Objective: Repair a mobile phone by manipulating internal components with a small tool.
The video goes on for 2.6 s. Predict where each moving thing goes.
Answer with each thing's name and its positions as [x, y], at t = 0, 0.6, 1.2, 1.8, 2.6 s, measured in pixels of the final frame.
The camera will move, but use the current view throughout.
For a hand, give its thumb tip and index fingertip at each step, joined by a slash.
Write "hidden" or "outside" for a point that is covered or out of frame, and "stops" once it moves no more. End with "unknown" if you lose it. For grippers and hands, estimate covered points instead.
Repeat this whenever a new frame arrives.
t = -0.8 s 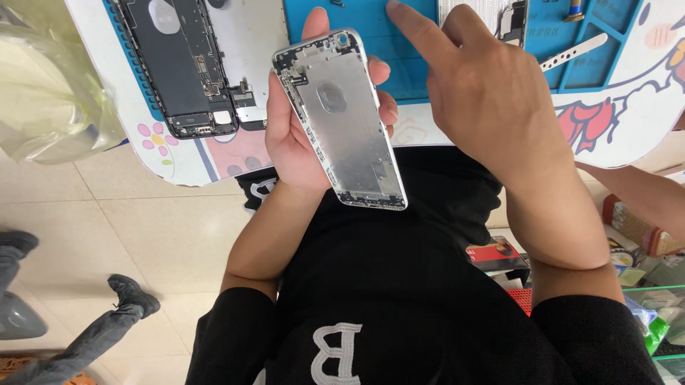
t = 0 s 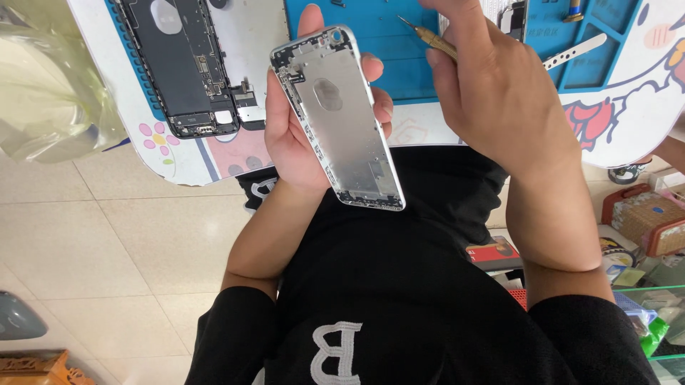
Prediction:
silver phone back housing: [337, 118] [329, 134] [332, 135] [337, 136] [338, 137]
small gold screwdriver: [439, 44] [451, 38] [450, 44] [449, 49] hidden
left hand: [265, 70]/[314, 11] [265, 77]/[302, 23] [267, 77]/[310, 36] [271, 79]/[315, 32] [271, 79]/[321, 40]
right hand: [436, 54]/[441, 3] [472, 47]/[455, 17] [453, 51]/[413, 5] [442, 55]/[441, 25] [443, 49]/[417, 15]

